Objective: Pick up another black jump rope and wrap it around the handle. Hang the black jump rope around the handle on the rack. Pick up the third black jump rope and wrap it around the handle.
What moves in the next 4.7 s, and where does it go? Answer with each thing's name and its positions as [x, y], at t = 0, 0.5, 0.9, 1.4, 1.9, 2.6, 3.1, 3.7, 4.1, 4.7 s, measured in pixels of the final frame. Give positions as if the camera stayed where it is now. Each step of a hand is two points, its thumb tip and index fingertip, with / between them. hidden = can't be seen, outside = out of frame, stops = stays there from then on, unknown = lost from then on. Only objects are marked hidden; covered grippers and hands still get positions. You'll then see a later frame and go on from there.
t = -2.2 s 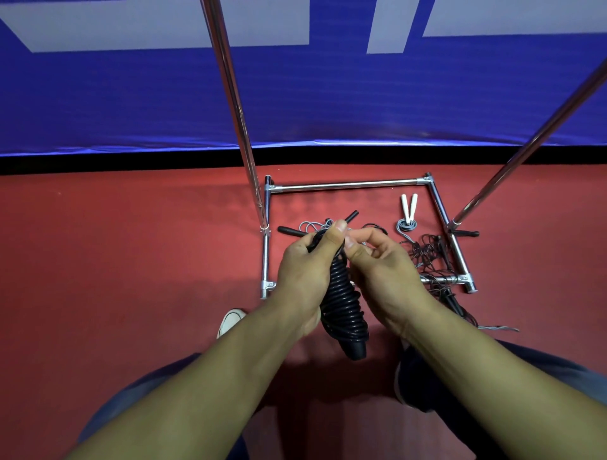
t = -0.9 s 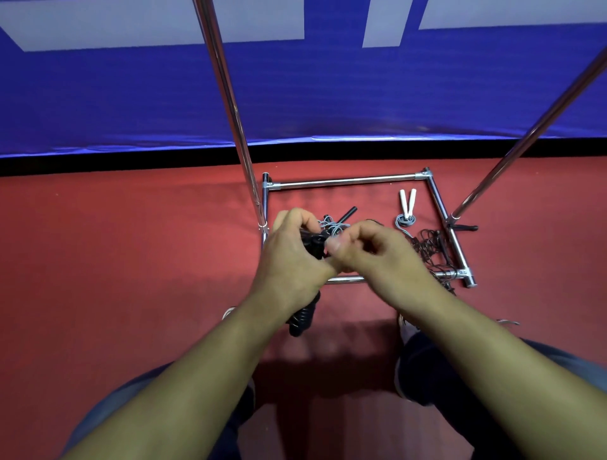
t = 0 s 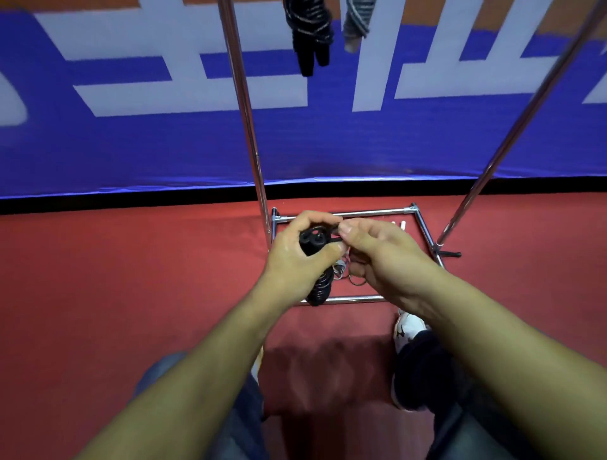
coiled black jump rope: [319, 266] [324, 222] [378, 150] outside outside outside stops
black jump rope with flared handles: [439, 310] [439, 310] [439, 310] [439, 310] [439, 310] [439, 310] [439, 310] [433, 307] [455, 298] [568, 147]
left hand: [341, 249]/[340, 228] [368, 117]/[365, 133] outside outside outside [416, 70]/[427, 80] [415, 279]/[429, 281] [398, 299]/[404, 295] [393, 293]/[398, 289] [426, 198]/[440, 172]
right hand: [337, 228]/[334, 242] [407, 127]/[413, 152] outside outside outside outside/[475, 16] [455, 274]/[460, 296] [439, 316]/[449, 304] [453, 307]/[462, 306] [554, 162]/[540, 138]

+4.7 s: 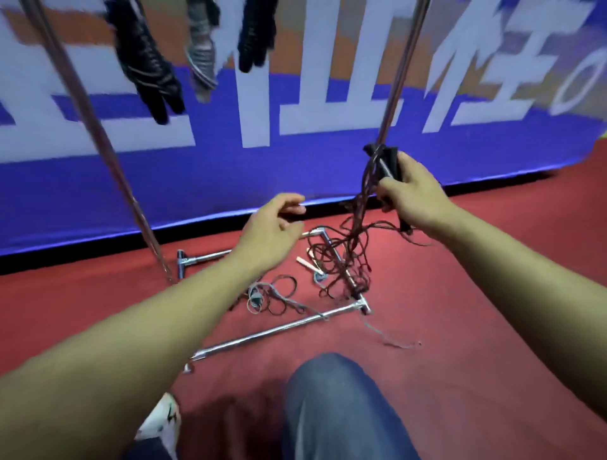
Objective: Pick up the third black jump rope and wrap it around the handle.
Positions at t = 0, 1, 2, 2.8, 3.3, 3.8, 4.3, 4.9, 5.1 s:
black jump rope with flared handles: [387, 175] [239, 166] [234, 282] [240, 296] [251, 251] [230, 249] [159, 240] [69, 313] [57, 262]
left hand: [297, 227]/[304, 202] [170, 214]/[178, 191] [228, 272]/[224, 264] [240, 283]/[241, 301] [197, 294]/[199, 306] [245, 290]/[235, 272] [174, 223]/[188, 234] [73, 281]/[134, 313] [73, 224]/[83, 209]
right hand: [382, 187]/[369, 169] [239, 160]/[244, 150] [232, 284]/[229, 293] [239, 295]/[245, 306] [255, 250]/[245, 253] [244, 242]/[238, 243] [214, 269]/[201, 295] [172, 187]/[154, 188] [116, 136]/[93, 142]

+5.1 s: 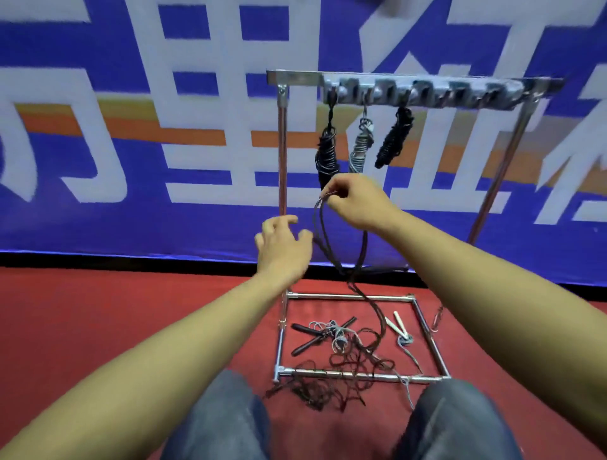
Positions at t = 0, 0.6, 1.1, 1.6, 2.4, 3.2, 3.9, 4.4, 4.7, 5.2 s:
black jump rope with flared handles: [324, 232] [364, 191] [323, 160] [342, 263] [320, 324] [312, 326] [320, 308] [311, 305] [305, 312] [323, 302]
left hand: [301, 230]/[299, 226] [346, 179]/[350, 190] [287, 176]/[290, 189] [339, 243]/[347, 251] [327, 292]/[336, 295] [319, 305]/[329, 311] [311, 305]/[322, 304] [298, 302]/[304, 305] [294, 306]/[304, 303] [309, 303]/[318, 298]
right hand: [330, 196]/[321, 198] [389, 230]/[377, 228] [404, 91]/[386, 127] [397, 220]/[384, 215] [381, 283]/[379, 278] [377, 277]/[375, 273] [330, 324]/[334, 288] [323, 308]/[327, 320] [318, 312]/[315, 321] [328, 293]/[326, 297]

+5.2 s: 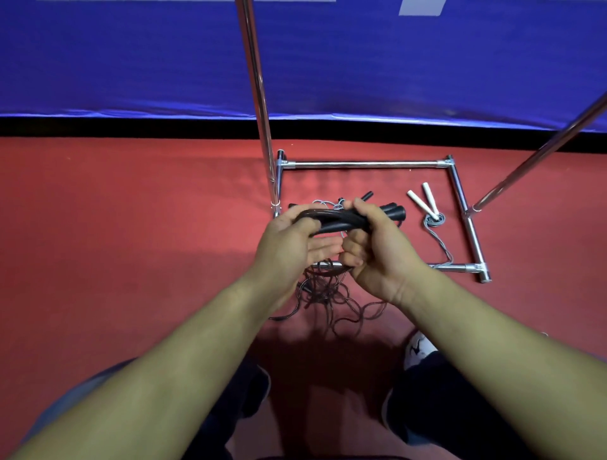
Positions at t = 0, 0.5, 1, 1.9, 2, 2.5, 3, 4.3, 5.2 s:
black jump rope with flared handles: [341, 219] [336, 221] [341, 274] [286, 197] [291, 199] [300, 217] [300, 209] [313, 242] [292, 200]
left hand: [314, 221]/[331, 212] [295, 191]/[307, 210] [318, 230]/[340, 229] [228, 178]/[253, 183] [235, 178]/[260, 182] [258, 179]/[276, 186] [246, 173]/[270, 179] [271, 191]/[288, 209] [225, 171]/[249, 176]
right hand: [351, 199]/[347, 208] [324, 212]/[332, 242] [336, 229]/[345, 217] [311, 242]/[304, 256] [303, 269]/[295, 272] [327, 235]/[338, 234] [313, 246]/[302, 250] [368, 193]/[372, 193] [324, 227]/[314, 235]

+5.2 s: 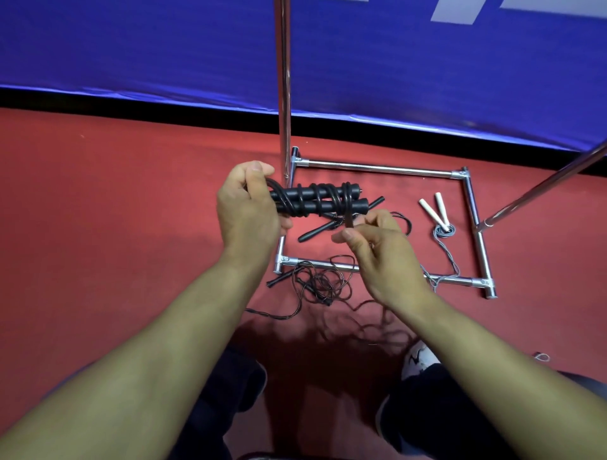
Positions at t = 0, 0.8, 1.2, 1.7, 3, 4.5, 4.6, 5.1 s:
black jump rope with flared handles: [313, 200] [330, 230] [316, 208] [307, 225] [311, 232] [326, 228] [329, 228] [308, 194]
left hand: [249, 165]/[273, 172] [286, 191]/[306, 203] [259, 178]/[284, 182] [260, 178]/[279, 188] [265, 185]/[282, 197] [278, 193]/[297, 202] [280, 188]/[297, 198] [240, 158]/[264, 162]
right hand: [342, 230]/[331, 238] [328, 230]/[348, 273] [320, 269]/[314, 265] [365, 229]/[366, 223] [374, 224]/[373, 220] [337, 225]/[349, 270] [333, 222]/[353, 274] [323, 260]/[313, 280]

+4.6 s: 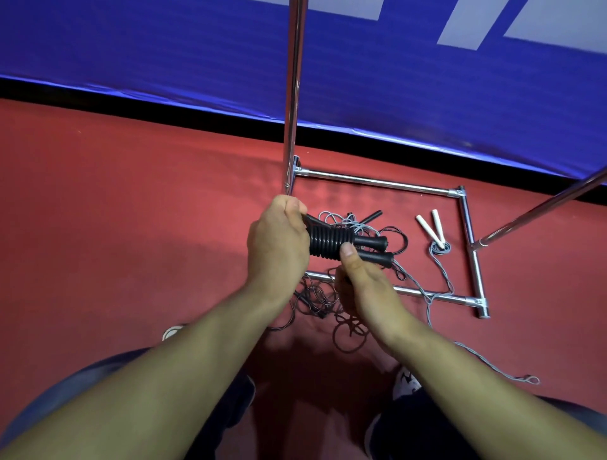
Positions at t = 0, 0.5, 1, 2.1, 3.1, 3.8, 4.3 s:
black jump rope with flared handles: [334, 243] [313, 206] outside [373, 192] [382, 229] [378, 226] [349, 211]
left hand: [285, 199]/[302, 210] [247, 167]/[271, 172] outside outside/[197, 32] [284, 186]/[317, 193] [298, 149]/[329, 163] [273, 142]/[308, 159]
right hand: [339, 237]/[356, 291] [324, 275]/[313, 294] [424, 241]/[370, 264] [603, 331]/[599, 344] [429, 240]/[390, 261] [393, 286]/[351, 294] [348, 294]/[336, 294]

